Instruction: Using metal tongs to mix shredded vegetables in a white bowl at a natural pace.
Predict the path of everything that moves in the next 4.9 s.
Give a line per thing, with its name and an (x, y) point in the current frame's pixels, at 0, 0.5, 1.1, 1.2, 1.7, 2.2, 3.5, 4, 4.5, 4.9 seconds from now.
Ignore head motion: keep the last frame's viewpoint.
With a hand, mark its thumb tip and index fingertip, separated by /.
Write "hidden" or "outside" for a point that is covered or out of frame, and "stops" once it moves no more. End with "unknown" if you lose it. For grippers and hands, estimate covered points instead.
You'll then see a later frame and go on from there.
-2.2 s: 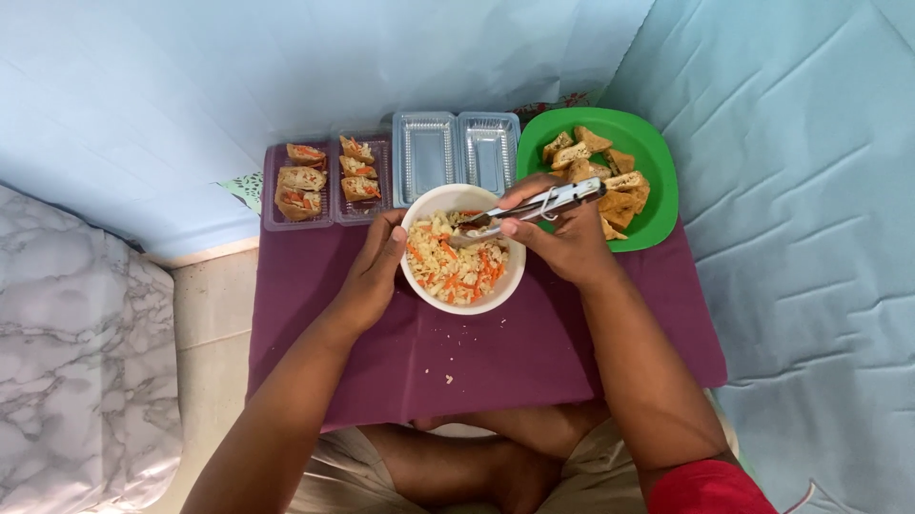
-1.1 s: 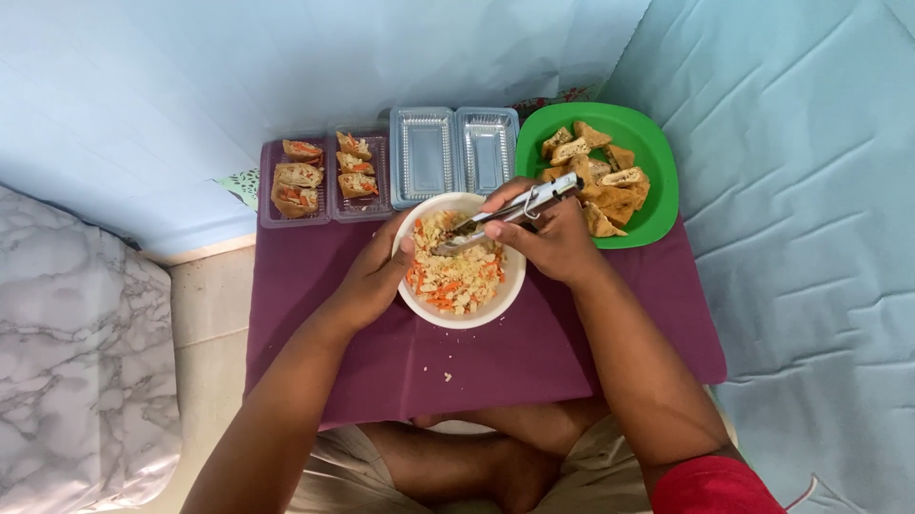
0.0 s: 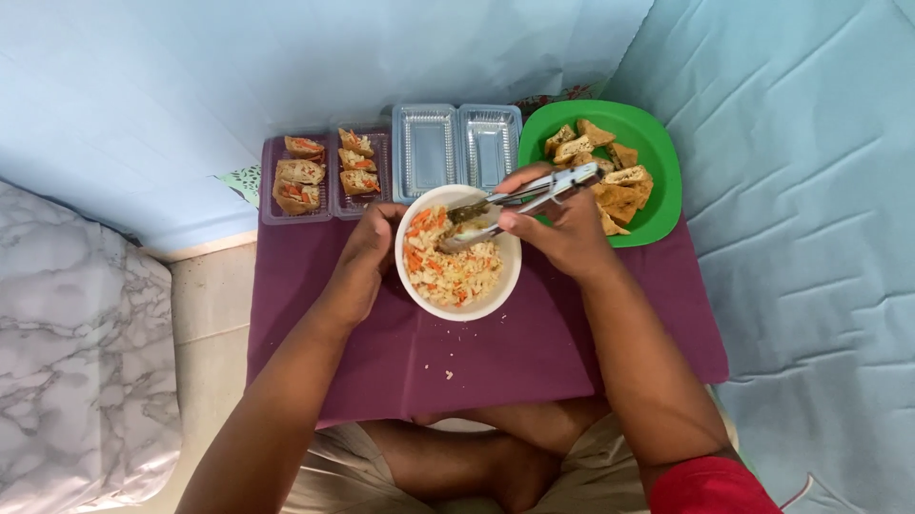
white bowl of shredded vegetables: (457, 253) (453, 264) (457, 257) (459, 258) (449, 273) (458, 265) (467, 255) (480, 251) (464, 261) (473, 258)
metal tongs: (518, 206) (537, 214) (536, 204) (532, 205) (524, 222) (512, 219) (514, 212) (527, 205) (515, 218) (509, 216)
left hand: (381, 227)/(412, 220) (393, 222)/(433, 210) (429, 249)/(432, 197) (430, 251)/(433, 192) (381, 215)/(435, 218) (404, 230)/(444, 195) (417, 240)/(425, 220) (427, 243)/(443, 209) (386, 221)/(422, 224) (443, 247)/(445, 195)
right hand: (498, 216)/(503, 186) (517, 222)/(523, 193) (513, 212)/(523, 184) (505, 219)/(514, 186) (501, 237)/(504, 204) (484, 234)/(491, 211) (499, 215)/(505, 188) (515, 206)/(518, 182) (493, 232)/(498, 209) (488, 228)/(493, 204)

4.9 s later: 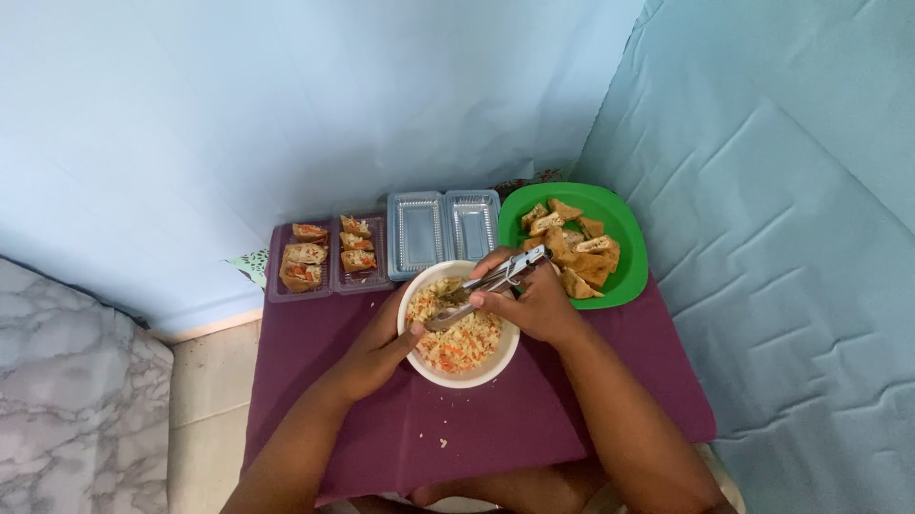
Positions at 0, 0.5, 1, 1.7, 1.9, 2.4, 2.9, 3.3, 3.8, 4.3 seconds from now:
left hand: (430, 315)/(432, 269) (388, 302)/(421, 285) (371, 298)/(414, 294) (398, 308)/(420, 288) (392, 303)/(422, 294) (411, 310)/(430, 280) stops
right hand: (471, 297)/(474, 276) (471, 295)/(474, 274) (483, 296)/(486, 264) (485, 285)/(493, 262) (465, 306)/(469, 286) (488, 284)/(494, 262) (473, 302)/(480, 276) (462, 306)/(471, 287) (469, 305)/(476, 275) (470, 306)/(482, 274)

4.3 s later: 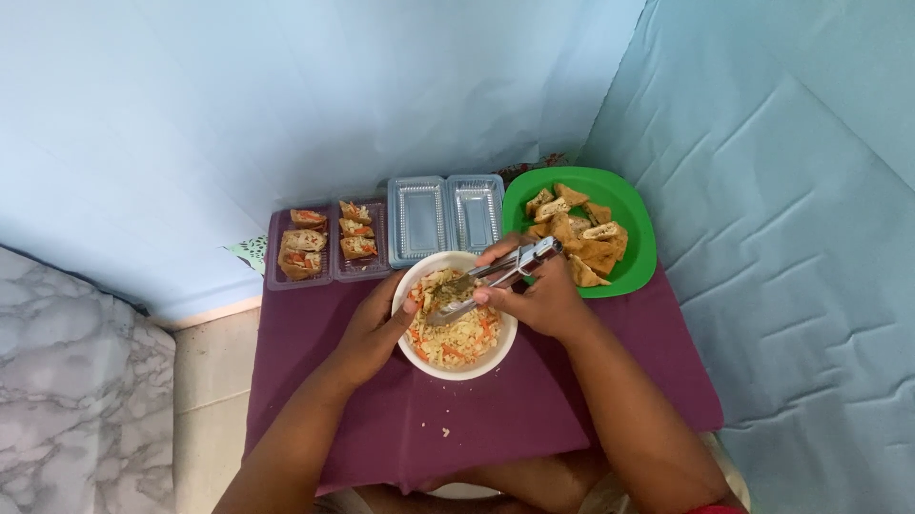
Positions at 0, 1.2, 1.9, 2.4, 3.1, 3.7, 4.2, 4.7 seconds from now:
metal tongs: (495, 280) (490, 277) (498, 275) (494, 269) (491, 278) (489, 280) (522, 263) (516, 270)
left hand: (416, 299)/(432, 272) (399, 292)/(416, 281) (390, 292)/(432, 280) (399, 296)/(424, 267) (399, 292)/(436, 270) (382, 279)/(421, 278) (421, 302)/(436, 262) (371, 281)/(408, 281)
right hand: (473, 293)/(486, 261) (466, 287)/(475, 269) (475, 287)/(482, 268) (470, 279)/(479, 254) (469, 295)/(476, 272) (470, 299)/(475, 269) (498, 275)/(507, 239) (494, 278)/(501, 251)

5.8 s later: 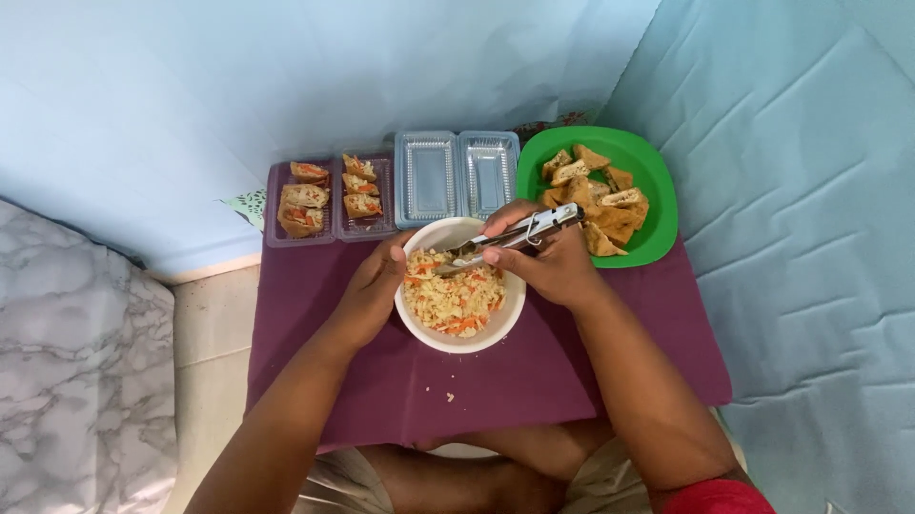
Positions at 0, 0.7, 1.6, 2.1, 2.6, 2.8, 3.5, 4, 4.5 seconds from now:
left hand: (392, 248)/(432, 239) (402, 258)/(430, 235) (379, 246)/(420, 244) (396, 248)/(439, 229) (408, 254)/(444, 237) (379, 245)/(420, 239) (387, 253)/(422, 245) (411, 263)/(444, 234) (393, 269)/(421, 235)
right hand: (482, 254)/(490, 232) (492, 254)/(501, 234) (510, 234)/(518, 209) (497, 248)/(506, 229) (482, 251)/(494, 231) (502, 250)/(510, 222) (511, 235)/(518, 208) (487, 246)/(494, 227) (482, 240)/(490, 213)

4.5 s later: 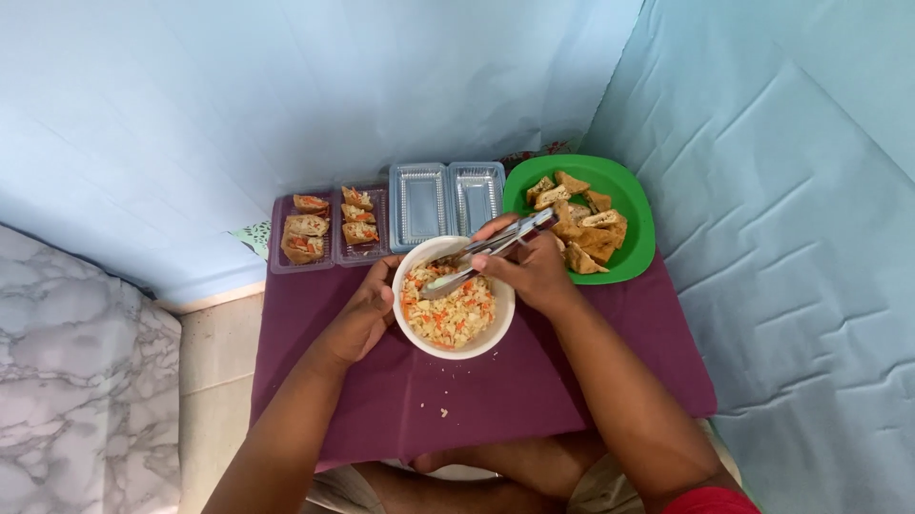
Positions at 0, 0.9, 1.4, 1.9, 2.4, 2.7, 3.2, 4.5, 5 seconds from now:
metal tongs: (489, 251) (504, 236) (499, 248) (495, 251) (491, 253) (503, 251) (493, 262) (496, 249) (492, 249)
left hand: (387, 290)/(414, 258) (432, 314)/(430, 260) (396, 288)/(413, 268) (400, 290)/(407, 261) (409, 297)/(424, 258) (367, 279)/(401, 265) (385, 283)/(420, 264) (404, 290)/(418, 256) (412, 297)/(418, 256)
right hand: (469, 261)/(476, 236) (482, 239)/(493, 225) (485, 247)/(493, 228) (474, 260)/(477, 239) (470, 263)/(474, 241) (487, 256)/(491, 228) (476, 274)/(480, 252) (476, 253)/(481, 236) (472, 255)/(479, 234)

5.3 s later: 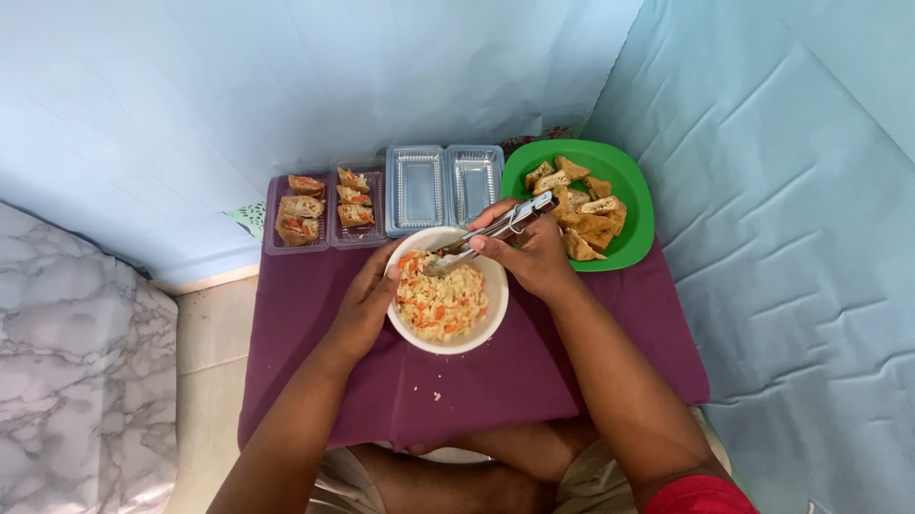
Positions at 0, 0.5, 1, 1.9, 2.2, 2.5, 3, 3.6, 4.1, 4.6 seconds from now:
left hand: (397, 271)/(414, 242) (387, 267)/(406, 251) (398, 277)/(413, 249) (392, 267)/(418, 246) (378, 263)/(404, 251) (404, 273)/(422, 238) (405, 281)/(423, 246) (373, 263)/(401, 257) (391, 270)/(432, 250) (407, 279)/(430, 241)
right hand: (470, 237)/(477, 221) (470, 239)/(476, 219) (485, 227)/(492, 204) (474, 252)/(476, 228) (487, 245)/(491, 216) (476, 255)/(477, 229) (487, 233)/(491, 208) (498, 232)/(501, 210) (473, 258)/(477, 235) (470, 253)/(476, 230)

